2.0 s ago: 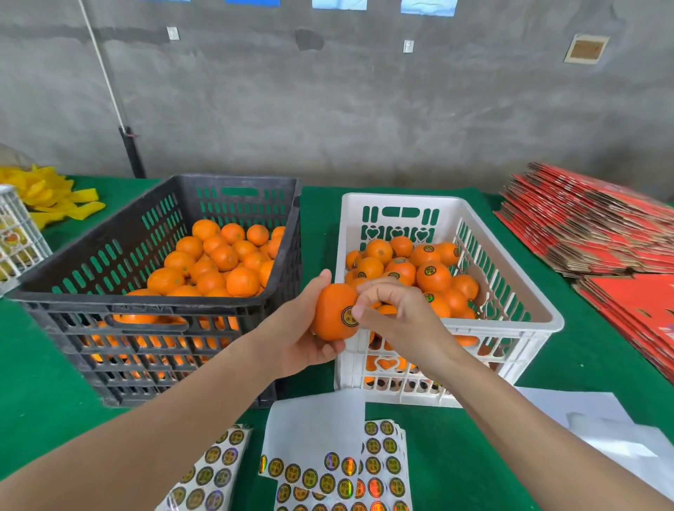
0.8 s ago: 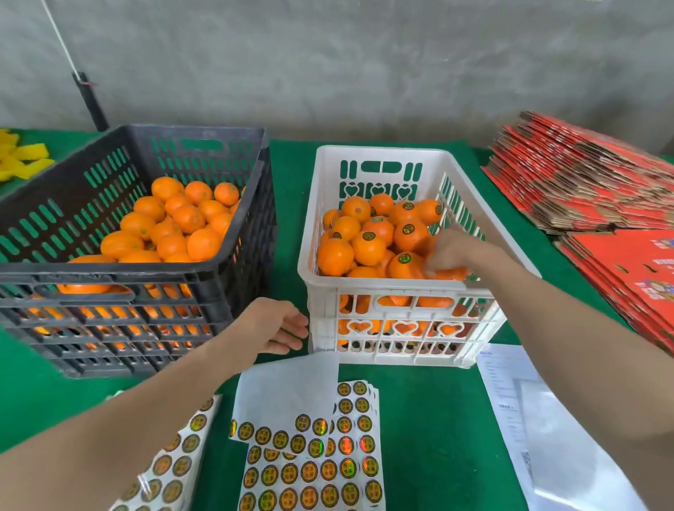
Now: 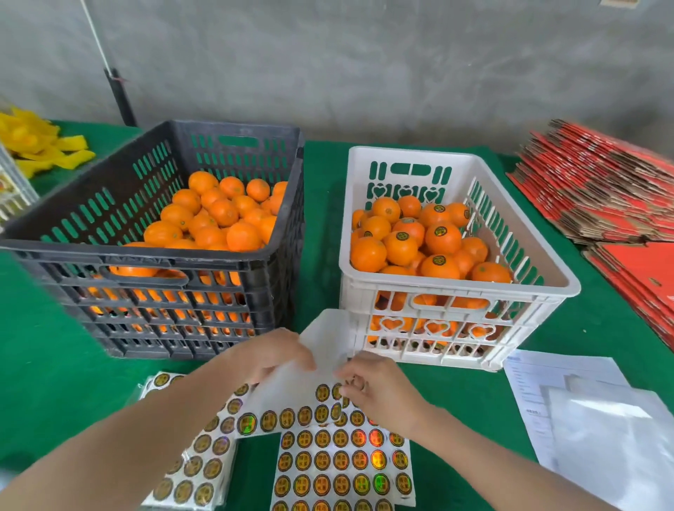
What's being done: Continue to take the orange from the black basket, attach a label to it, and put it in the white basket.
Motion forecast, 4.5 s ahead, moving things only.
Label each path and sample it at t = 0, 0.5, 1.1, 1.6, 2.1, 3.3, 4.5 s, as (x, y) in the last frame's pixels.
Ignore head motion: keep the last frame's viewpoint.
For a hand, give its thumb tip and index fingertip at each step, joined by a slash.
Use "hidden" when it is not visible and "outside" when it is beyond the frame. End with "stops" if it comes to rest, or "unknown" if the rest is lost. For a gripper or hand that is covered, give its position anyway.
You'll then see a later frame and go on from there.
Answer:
orange: hidden hidden hidden hidden (248, 243) (338, 263) (389, 263)
partly used sticker sheet: (302, 381) (296, 394) (306, 407) (314, 402) stops
round gold sticker: (322, 393) (319, 399) (337, 358) (257, 180) (250, 191) (379, 244) (416, 271)
left hand: (310, 371)/(315, 366) (311, 375)/(313, 380) (322, 388)/(322, 384) (208, 200)/(224, 209) (256, 251)/(243, 231) (331, 242)/(350, 241) (396, 242)/(414, 246)
right hand: (344, 381)/(339, 377) (321, 408)/(326, 405) (343, 354)/(340, 359) (276, 206)/(265, 183) (284, 217)/(260, 194) (382, 242)/(374, 246) (371, 279)/(389, 231)

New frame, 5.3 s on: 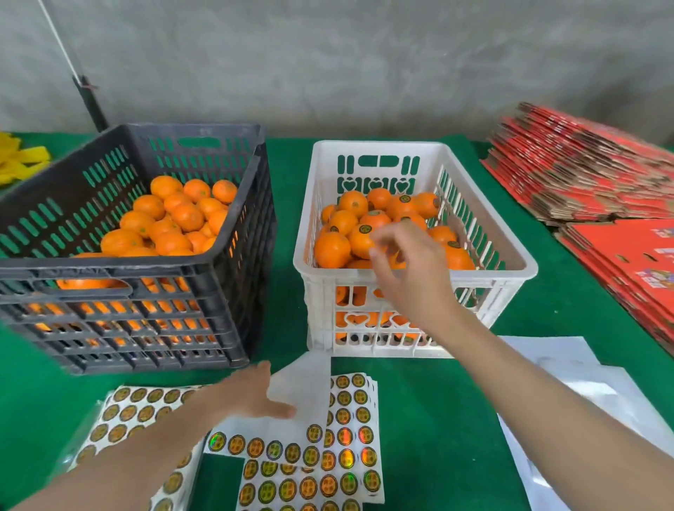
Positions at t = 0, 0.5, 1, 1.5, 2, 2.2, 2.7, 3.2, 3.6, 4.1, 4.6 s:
orange: hidden hidden hidden hidden hidden hidden (78, 265) (103, 181) (219, 208) (296, 284) (310, 297)
partly used sticker sheet: (279, 416) (267, 386) (264, 392) (271, 411) (284, 385) stops
round gold sticker: (314, 433) (307, 378) (297, 395) (310, 366) hidden hidden hidden (135, 136) (224, 137) (330, 284) (325, 300)
left hand: (294, 411)/(265, 364) (286, 381)/(289, 380) (276, 372)/(286, 380) (289, 381)/(294, 388) (212, 273)/(221, 276) (143, 206)/(148, 214) (110, 273)/(104, 255) (94, 154)/(135, 165) (206, 185)/(242, 183) (298, 300)/(318, 259) (316, 288)/(331, 272)
right hand: (368, 250)/(366, 241) (312, 391)/(303, 386) (298, 388)/(293, 378) (311, 366)/(305, 368) (235, 228)/(211, 189) (189, 196)/(159, 164) (174, 215)/(147, 175) (155, 199)/(148, 139) (193, 229)/(243, 137) (331, 278)/(326, 283) (324, 293)/(321, 300)

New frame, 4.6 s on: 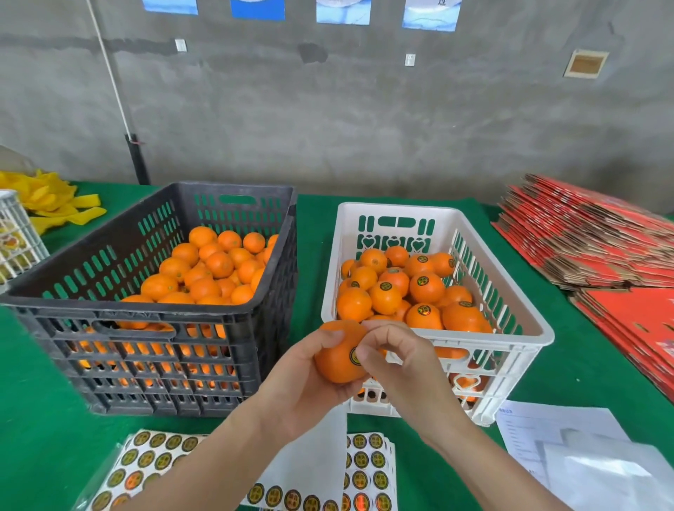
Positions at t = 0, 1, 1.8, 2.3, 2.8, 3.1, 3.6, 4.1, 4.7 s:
orange: (341, 352) (427, 275) (466, 290) stops
orange: hidden hidden hidden hidden (231, 238) (262, 267) (288, 424) (288, 384) (291, 388)
partly used sticker sheet: (305, 464) (305, 464) (305, 464) (305, 464) (305, 464) (295, 466) (277, 461) (282, 430) (283, 440)
round gold sticker: (357, 356) (437, 281) (457, 268) hidden hidden hidden hidden hidden hidden
round gold sticker: hidden hidden hidden hidden (304, 478) (304, 478) (304, 478) (304, 478) (329, 450)
left hand: (348, 344)/(359, 328) (371, 266)/(392, 280) (321, 244)/(331, 244) unknown
right hand: (354, 349)/(353, 355) (402, 302)/(417, 248) (372, 243)/(362, 227) (249, 271)/(244, 264) (265, 306)/(253, 294) (321, 425)/(338, 402) (310, 420)/(320, 405) (327, 437)/(319, 416) (326, 441)/(320, 431)

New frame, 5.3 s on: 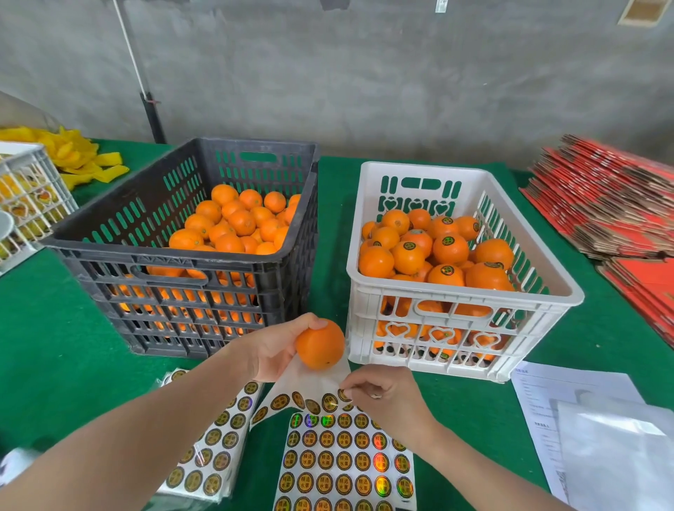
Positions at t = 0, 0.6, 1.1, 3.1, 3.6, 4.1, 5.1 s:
orange: (320, 343) (322, 381) (330, 341) (475, 231) stops
orange: hidden hidden hidden hidden (194, 245) (195, 257) (312, 333)
partly used sticker sheet: (305, 385) (300, 407) (313, 376) (313, 376) (313, 376) (313, 376) (306, 397)
round gold sticker: (345, 394) (364, 357) (339, 333) hidden hidden hidden hidden
left hand: (329, 324)/(334, 353) (329, 398)/(328, 360) (328, 343)/(338, 326) (368, 230)/(375, 228) (247, 195)/(250, 203) (214, 251)/(206, 263) (325, 350)/(323, 333)
right hand: (347, 388)/(338, 389) (368, 358)/(364, 354) (344, 330)/(340, 327) (397, 182)/(400, 158) (262, 230)/(265, 211) (267, 229)/(270, 216) (340, 391)/(343, 382)

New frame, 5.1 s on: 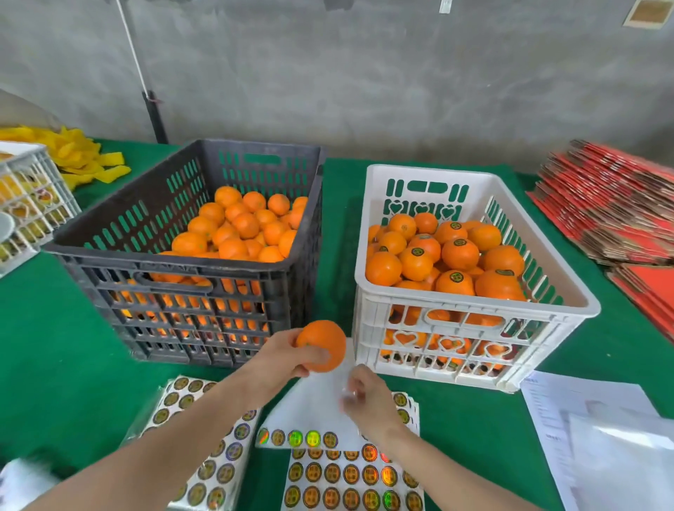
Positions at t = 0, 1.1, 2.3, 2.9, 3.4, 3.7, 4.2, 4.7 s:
orange: (321, 346) (324, 335) (326, 343) (324, 345) (324, 371) (336, 349) (339, 343) (349, 331)
partly used sticker sheet: (313, 409) (317, 387) (318, 390) (313, 388) (325, 427) (310, 413) stops
round gold sticker: (330, 439) (360, 394) (359, 392) (351, 397) (379, 359) (361, 355) (355, 354) (369, 340)
left hand: (334, 362)/(331, 343) (326, 329)/(330, 338) (330, 326)/(330, 346) (329, 325)/(331, 346) (334, 371)/(332, 362) (340, 381)/(346, 326) (341, 322)/(348, 333) (364, 318)/(362, 316)
right hand: (347, 402)/(350, 393) (357, 402)/(351, 382) (357, 391)/(352, 384) (356, 397)/(354, 393) (376, 360)/(375, 355) (360, 353)/(358, 350) (355, 350)/(353, 348) (361, 340)/(364, 326)

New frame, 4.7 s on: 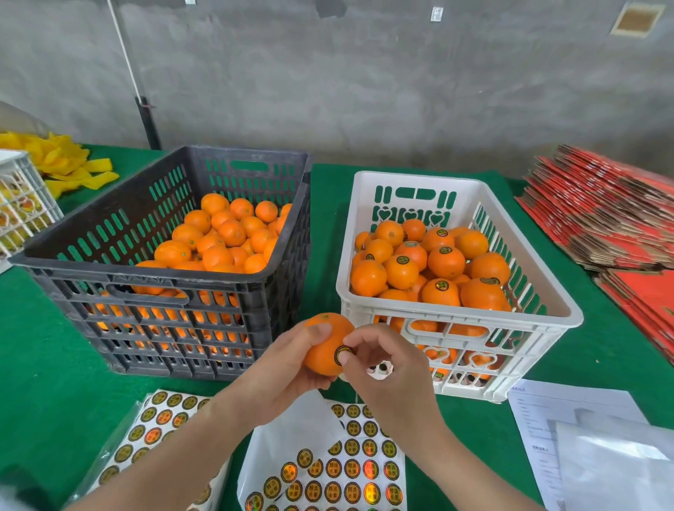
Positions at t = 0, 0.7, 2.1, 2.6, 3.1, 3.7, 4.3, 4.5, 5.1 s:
orange: (327, 343) (418, 209) (393, 224) stops
orange: hidden hidden hidden (210, 188) (265, 311) (266, 380) (273, 380) (272, 382) (278, 384)
partly used sticker sheet: (286, 448) (286, 448) (286, 448) (286, 448) (287, 434) (298, 380) (299, 391) (299, 398) (303, 422)
round gold sticker: (343, 355) (424, 211) hidden hidden hidden hidden hidden hidden hidden
left hand: (341, 331)/(342, 327) (360, 265)/(372, 256) unknown
right hand: (337, 355)/(338, 340) (408, 220)/(426, 190) (250, 236)/(248, 222) (311, 260)/(293, 249) (295, 402)/(321, 406) (332, 346)/(334, 345) (320, 408)/(310, 388) (314, 410)/(303, 401) (334, 414)/(328, 420)

